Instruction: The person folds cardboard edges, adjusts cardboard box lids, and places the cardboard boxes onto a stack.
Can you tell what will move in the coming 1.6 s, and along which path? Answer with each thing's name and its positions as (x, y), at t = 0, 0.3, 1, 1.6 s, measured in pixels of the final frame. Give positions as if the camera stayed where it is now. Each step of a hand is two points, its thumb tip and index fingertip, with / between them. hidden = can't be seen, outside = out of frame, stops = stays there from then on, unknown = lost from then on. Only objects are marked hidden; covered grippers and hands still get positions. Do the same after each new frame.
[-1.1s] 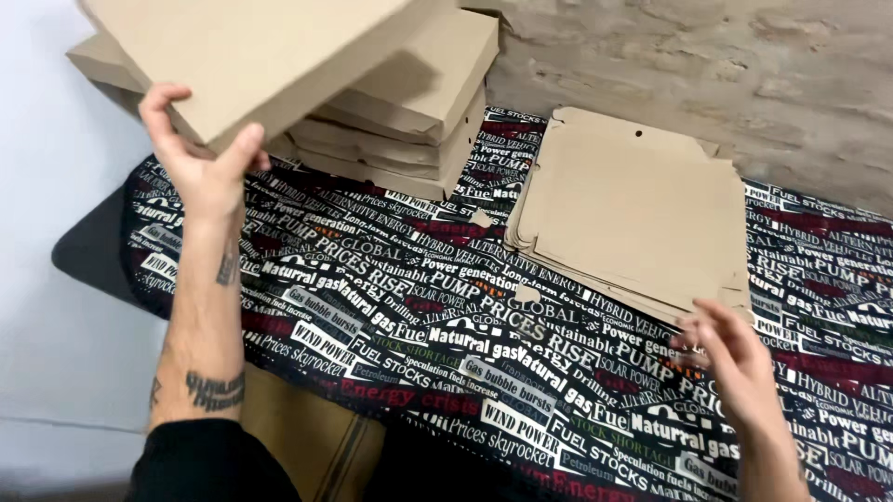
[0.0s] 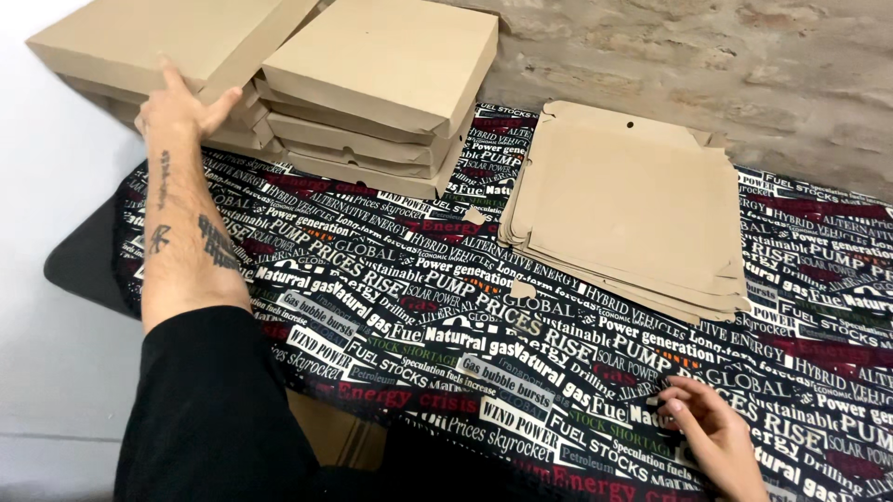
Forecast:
left hand: (237, 90)/(162, 59) (259, 81)/(229, 63) (279, 79)/(296, 61) (282, 95)/(294, 33)

